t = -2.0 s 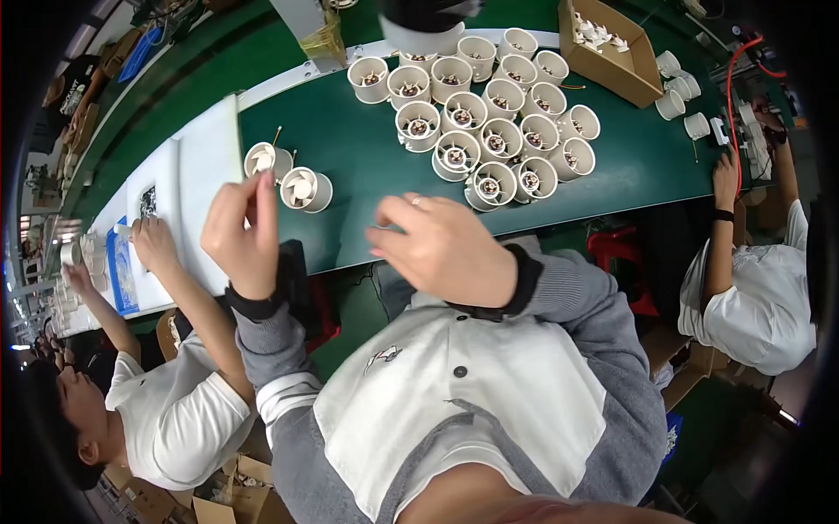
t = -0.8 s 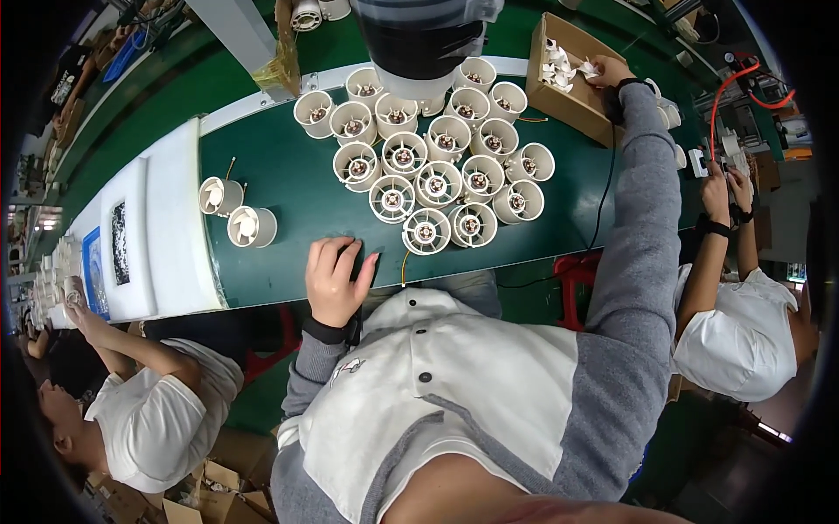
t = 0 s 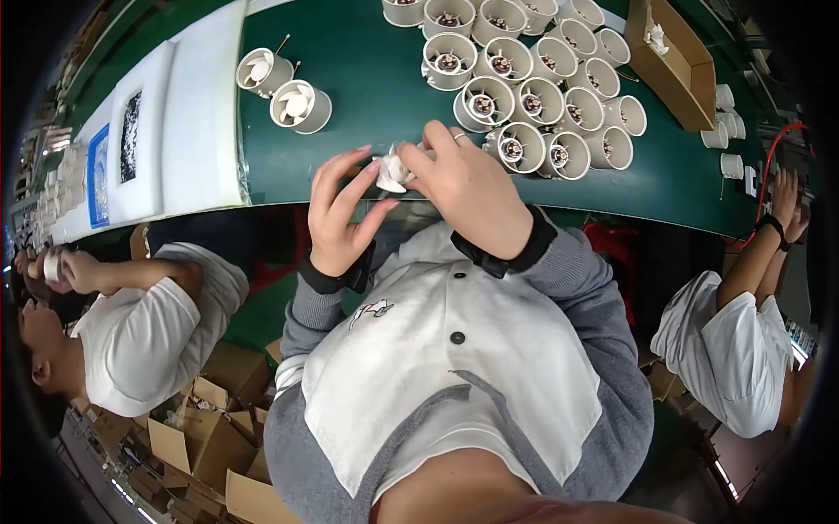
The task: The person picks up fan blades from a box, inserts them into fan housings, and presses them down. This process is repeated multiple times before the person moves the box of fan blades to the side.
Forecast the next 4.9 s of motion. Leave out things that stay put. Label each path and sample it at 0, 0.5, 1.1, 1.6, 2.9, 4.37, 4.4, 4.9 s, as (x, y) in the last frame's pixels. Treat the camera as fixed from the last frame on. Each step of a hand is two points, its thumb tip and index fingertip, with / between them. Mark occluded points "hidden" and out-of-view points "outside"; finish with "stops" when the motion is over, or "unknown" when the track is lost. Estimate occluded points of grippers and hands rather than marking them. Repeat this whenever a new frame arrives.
white cylindrical fan housing: (516, 148) (516, 148) (516, 148) (516, 148) (504, 145) (397, 151) stops
white cylindrical fan housing: (484, 105) (484, 105) (484, 105) (484, 105) hidden (392, 100) (392, 100) (383, 98)
white plastic fan blade: (397, 165) (402, 159) (402, 163) (486, 165) (508, 144) (397, 150) stops
white plastic fan blade: (388, 176) (373, 156) (351, 154) (418, 124) hidden (388, 93) (388, 93) (381, 94)
left hand: (396, 201)/(380, 162) (358, 172)/(353, 156) (323, 159)/(323, 161) (395, 144)/(395, 135) (489, 107)/(487, 103) (389, 95)/(390, 89) (391, 94)/(391, 88) (452, 171)/(458, 123)
right hand: (422, 189)/(409, 152) (405, 178)/(401, 147) (397, 190)/(407, 188) (506, 181)/(497, 151) (526, 149)/(519, 136) (481, 180)/(473, 163) (506, 184)/(498, 167) (663, 51)/(658, 28)

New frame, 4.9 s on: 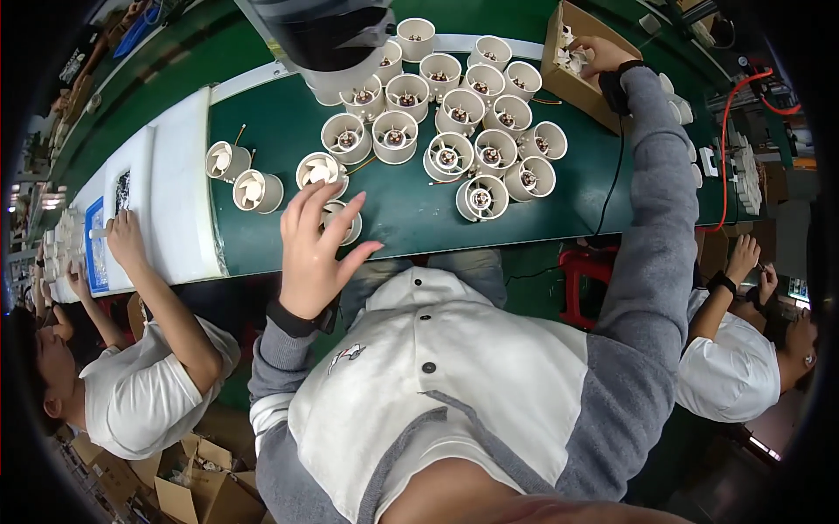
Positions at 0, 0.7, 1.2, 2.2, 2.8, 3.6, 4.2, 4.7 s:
white plastic fan blade: hidden hidden hidden (392, 199) (366, 169) (332, 130) (341, 138) (342, 139)
white plastic fan blade: hidden (609, 65) (451, 170) (415, 211) (415, 214) (413, 163) (385, 130) (389, 135)
white plastic fan blade: hidden hidden (447, 224) (365, 175) stops
left hand: (368, 238)/(361, 200) (370, 234)/(364, 198) (447, 262)/(418, 197) (390, 227)/(391, 214) (391, 220)/(390, 213) (320, 143)/(323, 120) (323, 141)/(333, 127) (326, 140)/(328, 130)
right hand: (582, 63)/(573, 41) (606, 81)/(601, 66) (470, 230)/(441, 205) (420, 235)/(413, 220) (419, 233)/(419, 219) (407, 182)/(402, 160) (378, 135)/(379, 122) (384, 136)/(381, 126)

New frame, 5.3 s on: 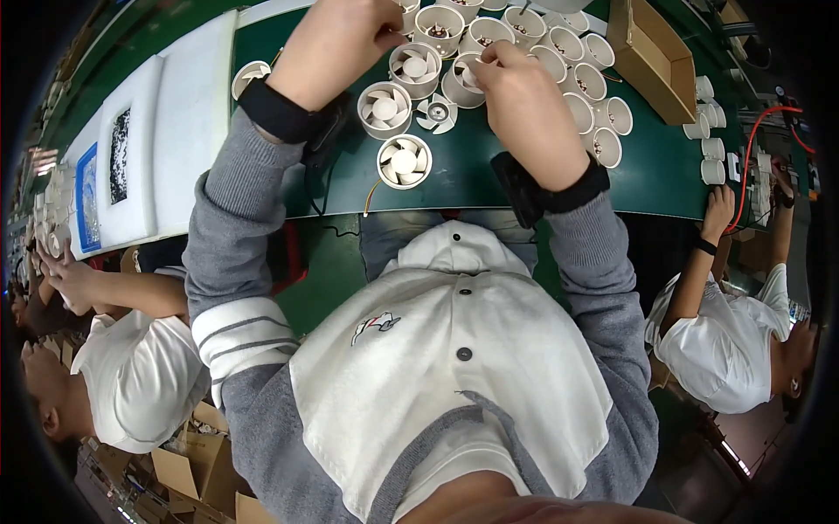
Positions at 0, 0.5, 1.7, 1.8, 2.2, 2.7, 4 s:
white plastic fan blade: (437, 114) (448, 120) hidden hidden (484, 135) (340, 7) outside
left hand: (397, 40)/(394, 25) (387, 106)/(379, 85) (474, 168)/(474, 162) (478, 160)/(478, 154) (483, 148)/(483, 138) (315, 15)/outside outside
right hand: (481, 91)/(476, 79) (455, 139)/(446, 120) (501, 196)/(497, 186) stops

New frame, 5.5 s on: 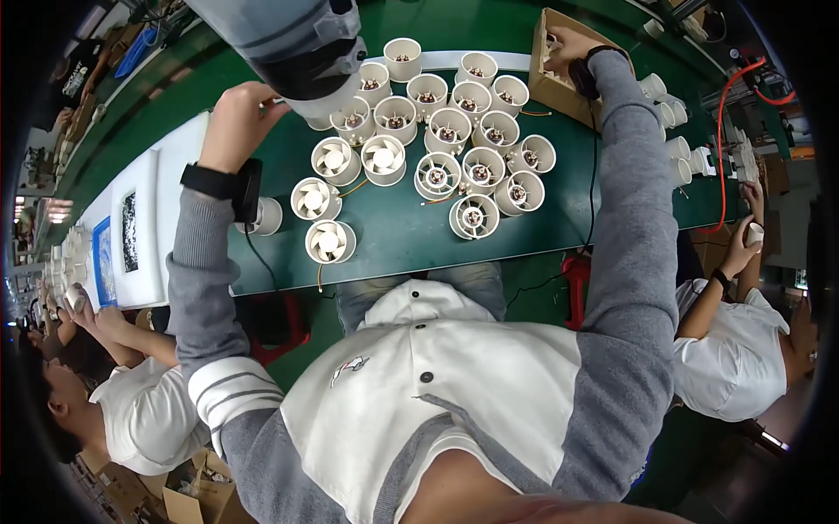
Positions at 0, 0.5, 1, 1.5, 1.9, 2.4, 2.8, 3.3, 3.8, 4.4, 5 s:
white plastic fan blade: hidden hidden (623, 93) (378, 273) (395, 258) (379, 251) (373, 248) (379, 241) (386, 232) (284, 179) (342, 122)
white plastic fan blade: hidden hidden (620, 62) (377, 245) (415, 256) (400, 280) (396, 265) (418, 256) (447, 244) (437, 183) (383, 118)
left hand: (283, 107)/(281, 89) (306, 249)/(292, 226) (391, 301)/(393, 271) (387, 293)/(377, 262) (385, 276)/(389, 248) (375, 268)/(367, 240) (369, 277)/(368, 266) (378, 257)/(375, 259) (374, 252)/(375, 240) (283, 189)/(282, 171) (339, 118)/(344, 102)
right hand: (546, 52)/(539, 21) (551, 77)/(541, 57) (615, 109)/(620, 76) (393, 284)/(391, 245) (418, 268)/(431, 231) (406, 295)/(407, 277) (408, 280)/(402, 266) (407, 271)/(402, 258) (459, 255)/(448, 221) (456, 188)/(450, 159) (388, 122)/(384, 107)

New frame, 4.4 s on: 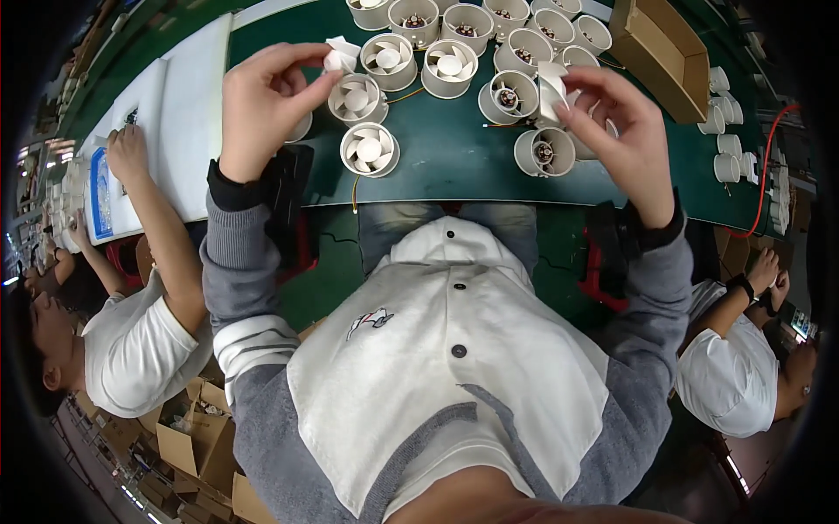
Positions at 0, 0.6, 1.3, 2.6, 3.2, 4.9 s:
white plastic fan blade: (341, 55) (416, 17) stops
white plastic fan blade: (552, 92) (469, 20) stops
white plastic fan blade: hidden hidden hidden (613, 36) (639, 27) (473, 170)
white plastic fan blade: hidden hidden hidden hidden (635, 23) (449, 158)
left hand: (335, 71)/(336, 50) (408, 10)/outside (413, 19)/(412, 7) (380, 114)/(380, 87) (401, 177)/(404, 145) (433, 181)/(434, 165)
right hand: (568, 105)/(561, 72) (469, 25)/(465, 9) (467, 25)/(461, 9) (619, 44)/(606, 26) (640, 34)/(642, 23) (483, 191)/(478, 167)

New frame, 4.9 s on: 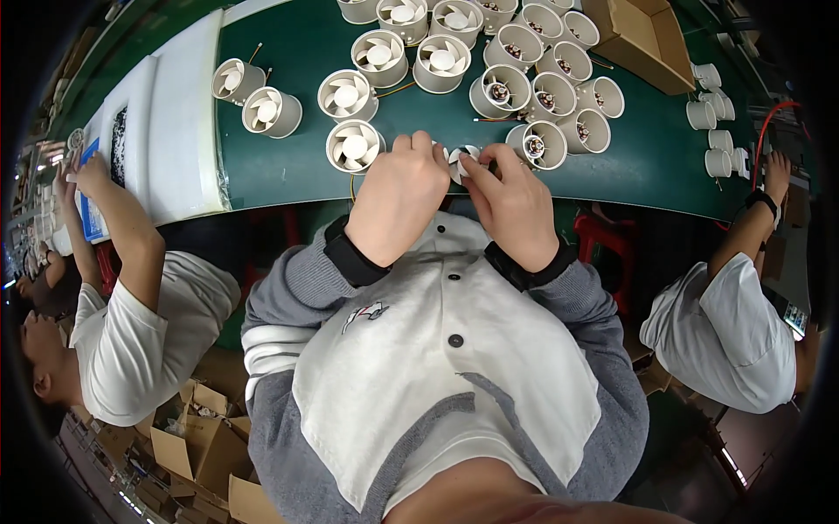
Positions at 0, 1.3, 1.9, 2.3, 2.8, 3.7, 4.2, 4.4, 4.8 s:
open cardboard box: (640, 39) (640, 39) (640, 39) (640, 39) (650, 11) (554, 283) (121, 112) hidden hidden
white plastic fan blade: (463, 164) outside outside outside stops
white plastic fan blade: (439, 151) outside outside outside stops
left hand: (423, 174)/(424, 158) outside outside outside outside (402, 398)/(409, 364) (112, 246)/(98, 248) (134, 25)/(132, 25) unknown
right hand: (474, 183)/(469, 159) outside outside outside (670, 52)/(672, 38) (632, 365)/(660, 348) (466, 325)/(465, 301) (444, 274)/(445, 263) (404, 191)/(406, 182)

